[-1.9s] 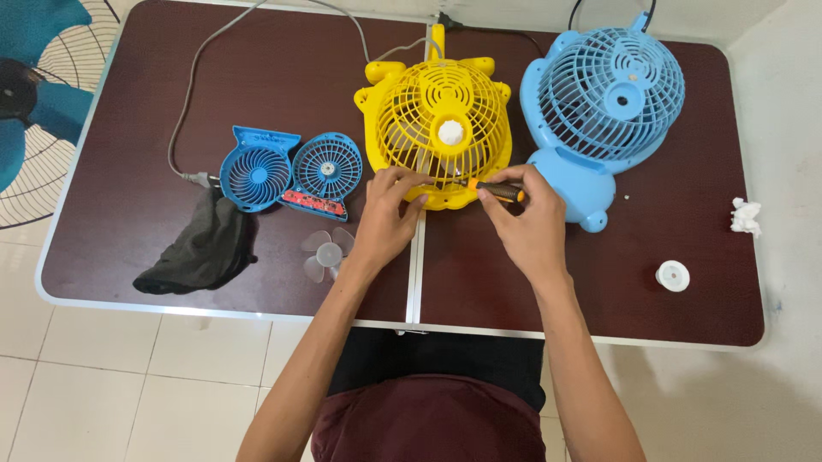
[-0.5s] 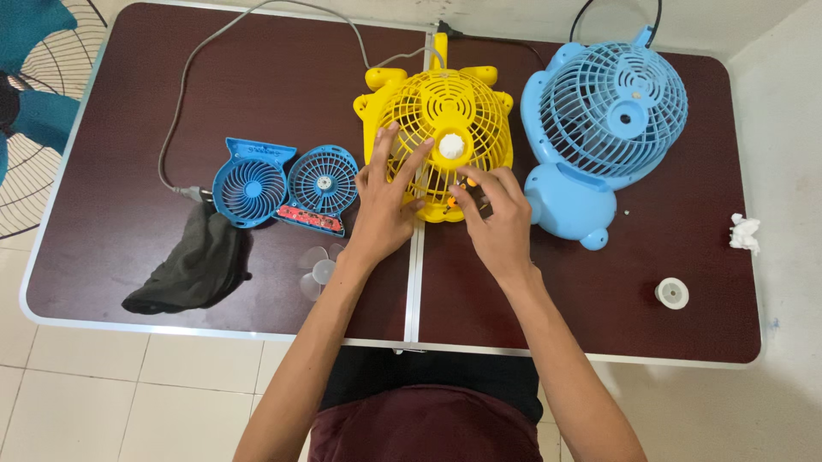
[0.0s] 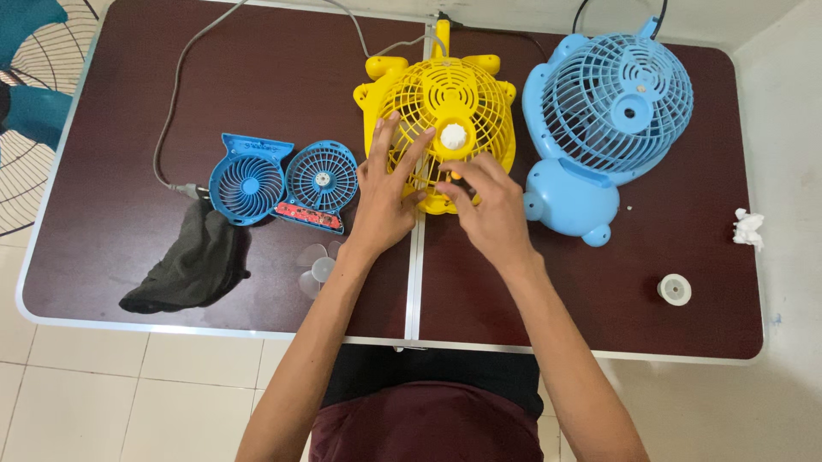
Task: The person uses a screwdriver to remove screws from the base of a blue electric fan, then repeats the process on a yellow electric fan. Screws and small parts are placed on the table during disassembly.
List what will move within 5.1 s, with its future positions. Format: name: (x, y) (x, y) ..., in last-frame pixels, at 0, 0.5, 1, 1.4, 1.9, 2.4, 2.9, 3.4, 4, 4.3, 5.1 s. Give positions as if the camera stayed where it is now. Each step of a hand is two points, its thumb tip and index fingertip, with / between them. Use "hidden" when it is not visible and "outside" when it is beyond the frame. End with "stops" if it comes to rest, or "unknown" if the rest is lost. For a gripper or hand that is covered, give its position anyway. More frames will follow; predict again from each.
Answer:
right hand: (441, 190)/(444, 170) (442, 190)/(444, 161) (453, 185)/(443, 161) (438, 191)/(436, 154) (445, 184)/(439, 166) (453, 175)/(446, 161) (440, 186)/(445, 164) (459, 168)/(457, 155) (448, 173)/(450, 161) (444, 175)/(449, 158) (468, 166)/(459, 151)

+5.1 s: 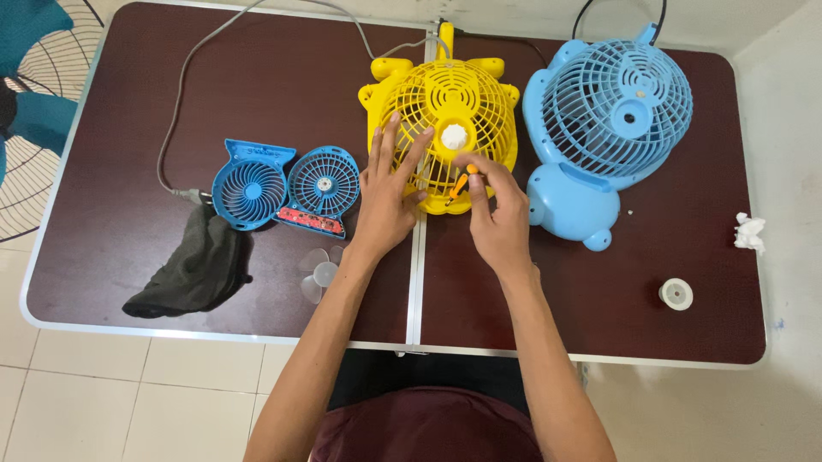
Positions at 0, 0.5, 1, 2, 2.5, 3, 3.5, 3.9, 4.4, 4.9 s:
orange and black screwdriver: (461, 184) (460, 185) (459, 186) (460, 185) (459, 185) (461, 186) (460, 186) (466, 185) (491, 197) (501, 224)
left hand: (422, 202)/(429, 133) (421, 199)/(430, 133) (421, 200)/(429, 133) (421, 201)/(429, 133) (420, 199)/(430, 133) (420, 199)/(429, 133) (422, 198)/(429, 132) (422, 199)/(429, 134) (437, 223)/(442, 192) (455, 244)/(461, 234)
right hand: (471, 174)/(461, 160) (450, 188)/(452, 169) (456, 182)/(463, 165) (466, 177)/(459, 165) (464, 177)/(460, 161) (456, 182)/(462, 164) (456, 186)/(458, 165) (476, 178)/(473, 157) (507, 191)/(509, 167) (514, 217)/(513, 195)

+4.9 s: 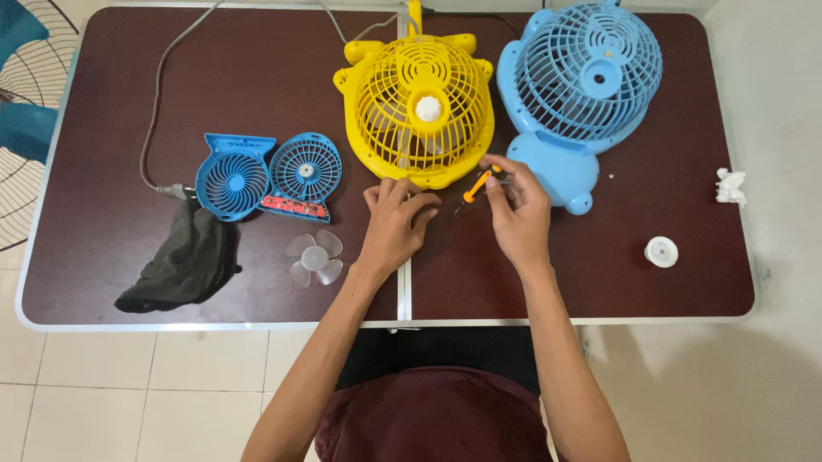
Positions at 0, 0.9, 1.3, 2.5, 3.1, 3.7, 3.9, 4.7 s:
yellow electric fan: (419, 110) (419, 110) (419, 110) (419, 110) (418, 109) (414, 99) stops
orange and black screwdriver: (477, 187) (456, 199) (410, 208) (459, 196) (477, 151) (487, 123) hidden hidden
left hand: (434, 213)/(439, 202) (416, 225)/(424, 212) (372, 230)/(380, 217) (377, 218)/(384, 211) (380, 119)/(369, 71) (366, 125)/(369, 91) (366, 135)/(369, 100) (386, 136)/(357, 53)
right hand: (489, 180)/(486, 158) (468, 189)/(466, 169) (424, 197)/(420, 179) (470, 179)/(459, 167) (424, 169)/(460, 113) (439, 152)/(473, 81) (449, 146)/(471, 76) (434, 155)/(488, 79)

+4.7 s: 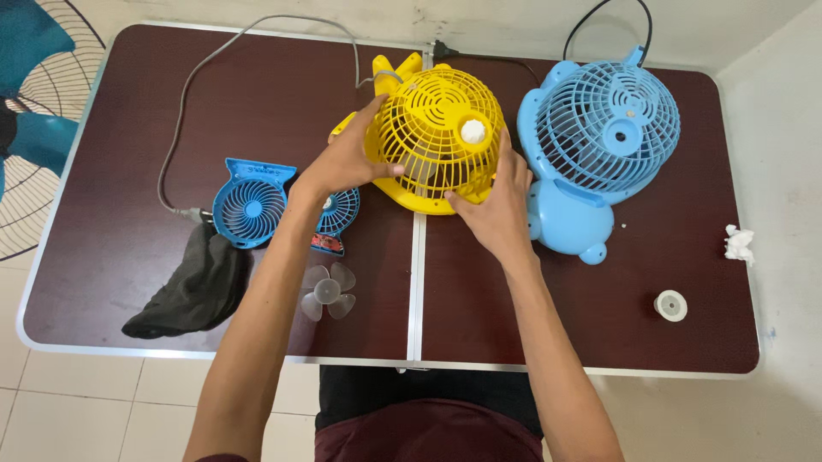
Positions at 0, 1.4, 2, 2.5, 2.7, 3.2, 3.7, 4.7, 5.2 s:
left hand: (404, 176)/(383, 96) (388, 145)/(383, 112) (398, 159)/(383, 115) (382, 122)/(370, 67) (379, 114)/(368, 64) (370, 130)/(363, 89) (377, 150)/(367, 124) (413, 214)/(419, 197) (409, 212)/(417, 194)
right hand: (450, 197)/(508, 130) (469, 193)/(513, 118) (475, 180)/(513, 116) (435, 191)/(505, 128) (442, 187)/(506, 124) (468, 177)/(508, 114) (479, 181)/(507, 128) (438, 191)/(447, 168) (433, 185)/(436, 166)

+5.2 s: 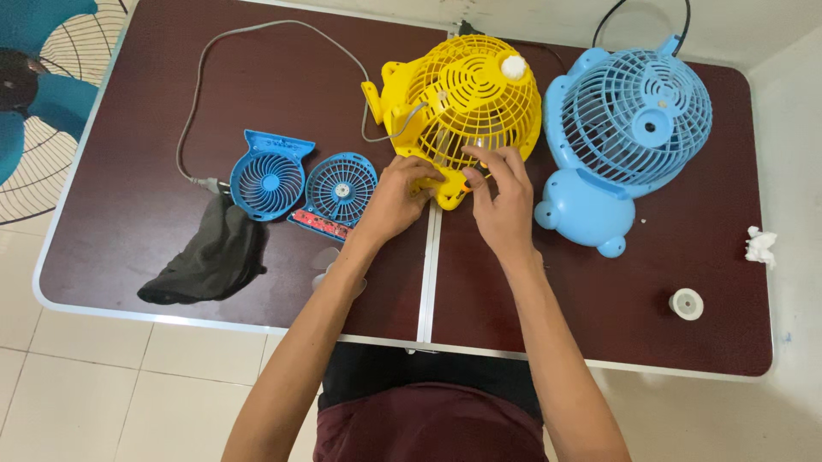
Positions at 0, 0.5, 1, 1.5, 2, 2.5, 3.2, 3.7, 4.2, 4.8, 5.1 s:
right hand: (463, 168)/(467, 149) (455, 178)/(456, 154) (470, 172)/(462, 149) (452, 178)/(451, 151) (472, 174)/(459, 151) (467, 172)/(447, 150) (464, 166)/(456, 154) (472, 156)/(468, 147) (465, 176)/(468, 155) (466, 169)/(463, 150) (470, 172)/(466, 145)

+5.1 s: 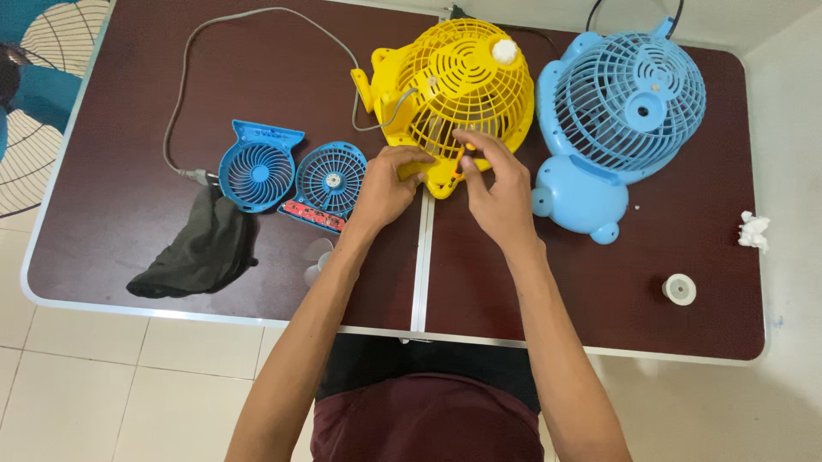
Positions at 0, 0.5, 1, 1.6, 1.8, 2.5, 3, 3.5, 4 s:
orange and black screwdriver: (462, 163) (459, 161) (468, 162) (461, 164) (459, 167) (466, 162) (466, 160) (468, 157) (484, 164)
right hand: (463, 161)/(459, 133) (452, 156)/(453, 140) (471, 147)/(465, 133) (456, 153)/(452, 142) (446, 160)/(454, 147) (452, 161)/(461, 145) (453, 159)/(465, 143) (473, 151)/(472, 128) (495, 161)/(495, 138)

